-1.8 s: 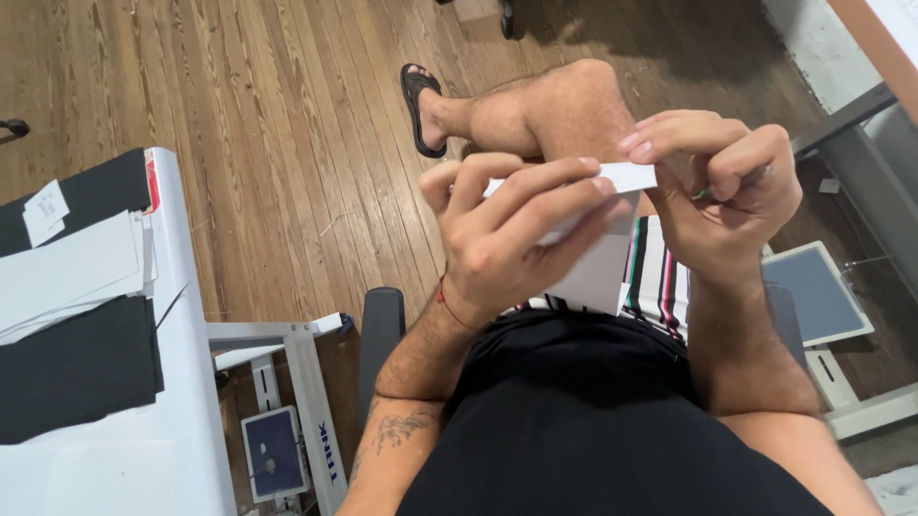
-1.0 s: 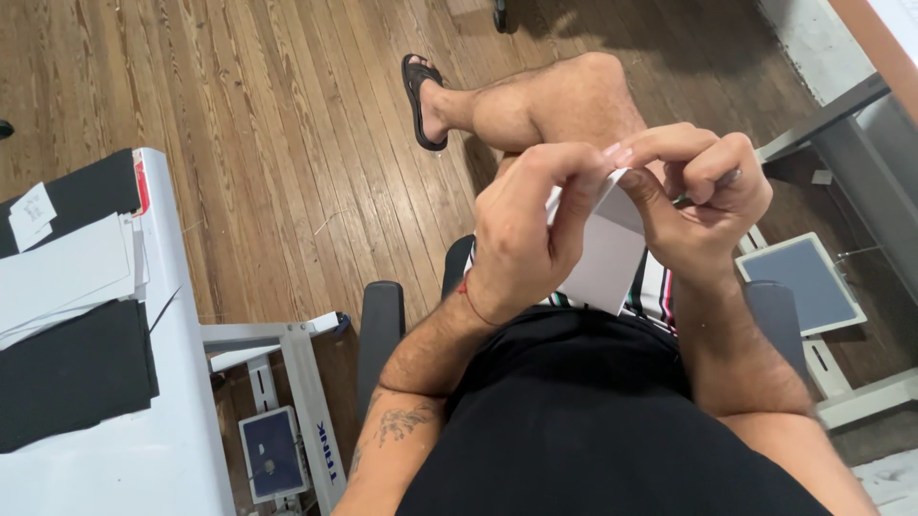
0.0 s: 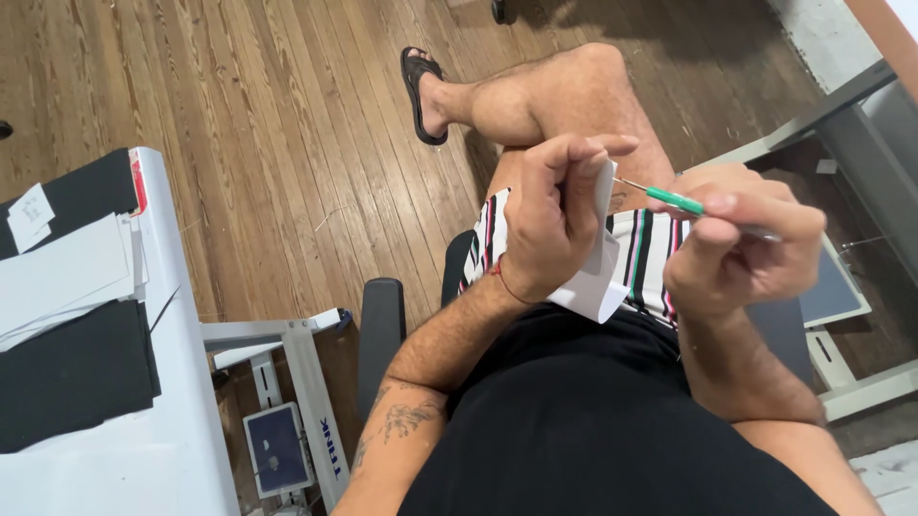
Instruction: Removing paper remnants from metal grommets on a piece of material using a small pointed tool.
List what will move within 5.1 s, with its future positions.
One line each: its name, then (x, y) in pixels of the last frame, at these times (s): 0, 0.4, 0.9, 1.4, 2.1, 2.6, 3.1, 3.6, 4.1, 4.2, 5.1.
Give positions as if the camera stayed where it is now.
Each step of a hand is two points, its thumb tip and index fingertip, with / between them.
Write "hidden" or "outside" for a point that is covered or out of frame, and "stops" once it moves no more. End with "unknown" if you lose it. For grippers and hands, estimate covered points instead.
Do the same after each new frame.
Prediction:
white fabric strip with metal grommets: (595, 265) (598, 272) (603, 276) (573, 243) (724, 18) outside outside outside outside outside outside
green-handled seam ripper: (686, 205) (672, 193) (632, 192) (606, 136) hidden hidden outside outside outside outside outside
left hand: (591, 166)/(589, 155) (597, 177)/(593, 164) (593, 173)/(593, 165) (520, 100)/(537, 93) outside outside outside outside outside outside outside
right hand: (709, 224)/(723, 205) (690, 209)/(700, 192) (610, 199)/(638, 202) (583, 236)/(601, 126) outside outside (844, 19)/outside (917, 24)/outside outside outside outside

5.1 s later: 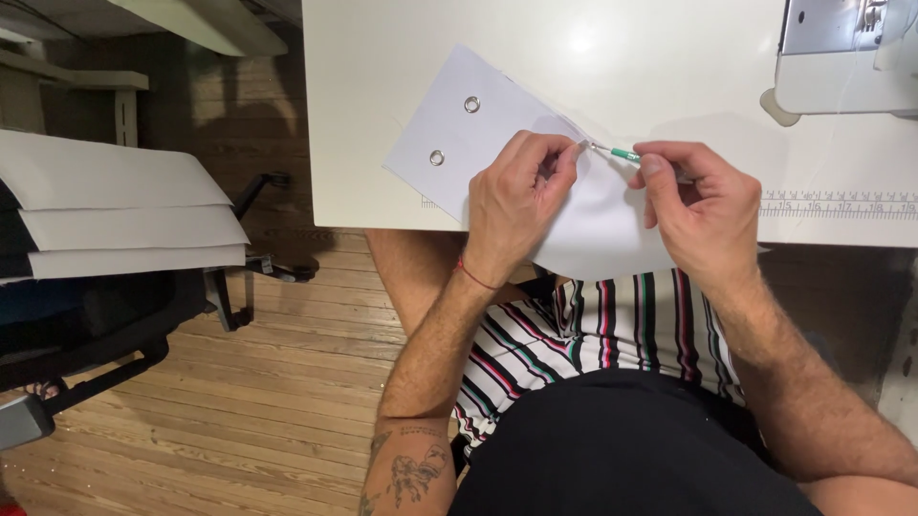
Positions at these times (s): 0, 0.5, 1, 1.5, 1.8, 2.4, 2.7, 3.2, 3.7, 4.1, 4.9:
green-handled seam ripper: (631, 156) (640, 145) (610, 175) (605, 170) (614, 171) (599, 166) (600, 165) (605, 160) (595, 163) (586, 153) (584, 129)
left hand: (577, 153)/(568, 156) (571, 155)/(571, 156) (576, 154)/(575, 158) (582, 154)/(579, 153) (594, 148)/(584, 150) (584, 151)/(580, 154) (581, 150)/(581, 155) (576, 146)/(574, 149) (568, 139)/(567, 141) (569, 142)/(568, 144) (545, 126)/(544, 130)
right hand: (647, 158)/(638, 151) (643, 162)/(651, 138) (610, 181)/(615, 194) (608, 182)/(617, 193) (605, 174)/(613, 166) (591, 174)/(602, 157) (600, 177)/(605, 177) (596, 177)/(606, 169) (591, 180)/(598, 179) (584, 165)/(590, 167) (578, 142)/(589, 133)

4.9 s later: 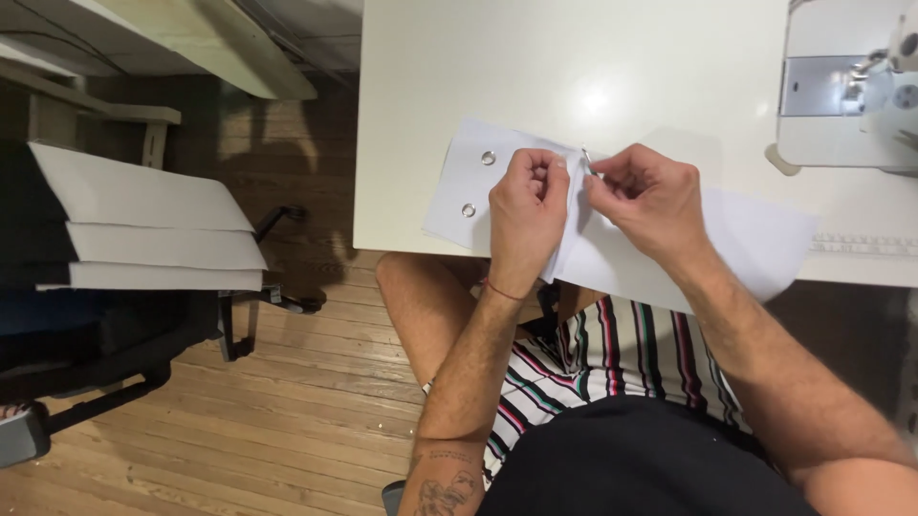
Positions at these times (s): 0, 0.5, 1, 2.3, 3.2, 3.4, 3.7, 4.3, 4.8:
white fabric strip with metal grommets: (595, 236) (594, 238) (593, 238) (590, 238) (628, 224) (629, 218) (633, 213) (634, 218) (627, 222)
green-handled seam ripper: (592, 169) (586, 179) (586, 179) (585, 178) (589, 156) (595, 143) (628, 111) (598, 151) (584, 157)
left hand: (558, 165)/(557, 168) (549, 163)/(550, 167) (567, 179)/(556, 170) (525, 165)/(517, 172) (529, 167)/(527, 167) (529, 166)/(527, 168) (527, 168)/(526, 173) (527, 169)/(524, 174) (537, 169)/(533, 169)
right hand: (587, 180)/(597, 173) (582, 191)/(590, 182) (581, 183)/(590, 176) (591, 184)/(596, 167) (598, 165)/(599, 157) (603, 152)/(602, 141) (634, 91)/(644, 99) (606, 163)/(607, 149) (593, 170)/(604, 168)

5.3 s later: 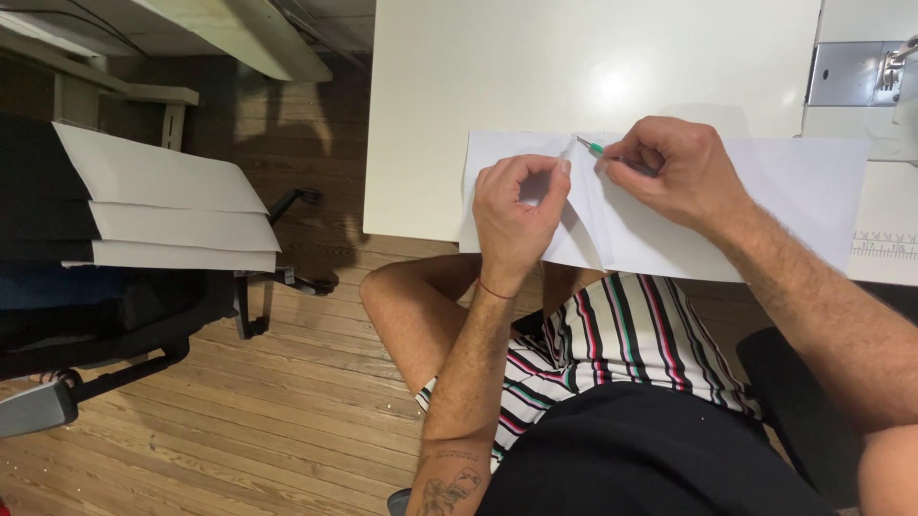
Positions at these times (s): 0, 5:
white fabric strip with metal grommets: (645, 218) (464, 189)
left hand: (567, 164)/(558, 170) (542, 141)/(527, 166)

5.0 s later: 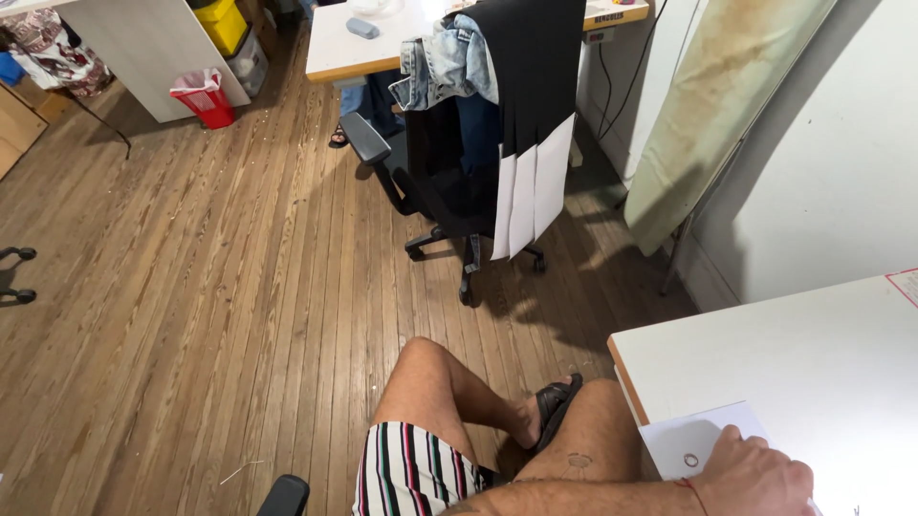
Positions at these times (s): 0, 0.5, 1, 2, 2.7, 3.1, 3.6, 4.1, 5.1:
white fabric strip with metal grommets: (710, 441) (711, 444) (709, 436) outside outside outside (473, 483) (463, 491) (470, 464)
green-handled seam ripper: hidden hidden outside (629, 455) (647, 448) (539, 394) (494, 398) (472, 390) (459, 384)
left hand: outside/(772, 505) outside/(806, 515) (799, 500)/(788, 494) (549, 461)/(569, 459) (548, 507)/(553, 474) (479, 444)/(494, 426) (468, 430)/(459, 404) (465, 430)/(451, 432) (453, 419)/(446, 420)

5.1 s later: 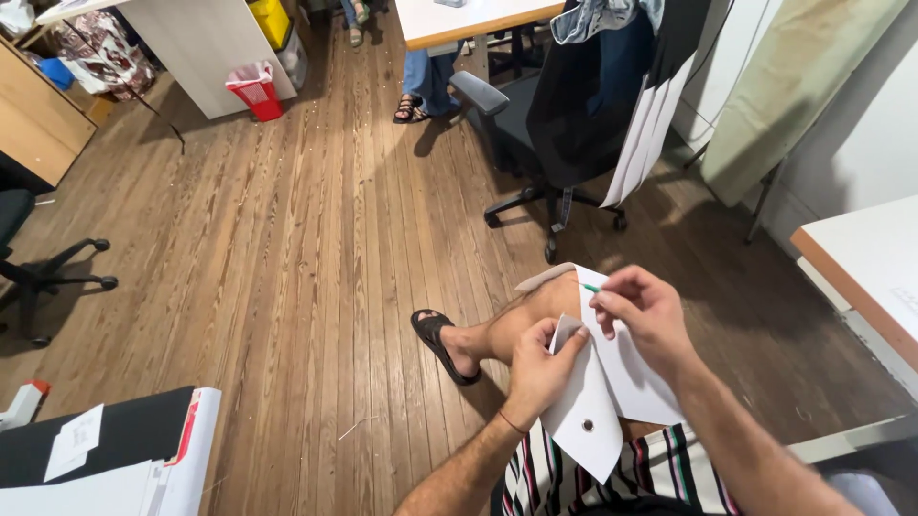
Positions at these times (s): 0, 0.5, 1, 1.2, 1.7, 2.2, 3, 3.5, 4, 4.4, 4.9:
white fabric strip with metal grommets: (610, 365) (611, 359) (595, 360) (588, 356) (591, 351) (593, 347) (596, 328) (596, 326) (593, 326) (586, 337) (596, 353)
green-handled seam ripper: (594, 290) (589, 320) (595, 307) (586, 326) (600, 332) (600, 321) (595, 349) (590, 347) (589, 348) (584, 318) (599, 299)
left hand: (584, 329)/(576, 333) (578, 347)/(568, 341) (572, 348)/(567, 337) (568, 348)/(560, 337) (568, 330)/(560, 322) (576, 331)/(561, 329) (563, 335)/(555, 328) (564, 335)/(556, 329) (564, 335)/(557, 331) (561, 332)/(555, 328) (564, 342)/(567, 331)
right hand: (595, 299)/(598, 289) (596, 323)/(598, 312) (598, 314)/(598, 309) (589, 330)/(595, 324) (603, 338)/(608, 331) (607, 323)/(605, 319) (595, 351)/(603, 351) (590, 348)/(599, 354) (587, 350)/(598, 355) (588, 330)/(593, 329) (606, 282)/(597, 297)

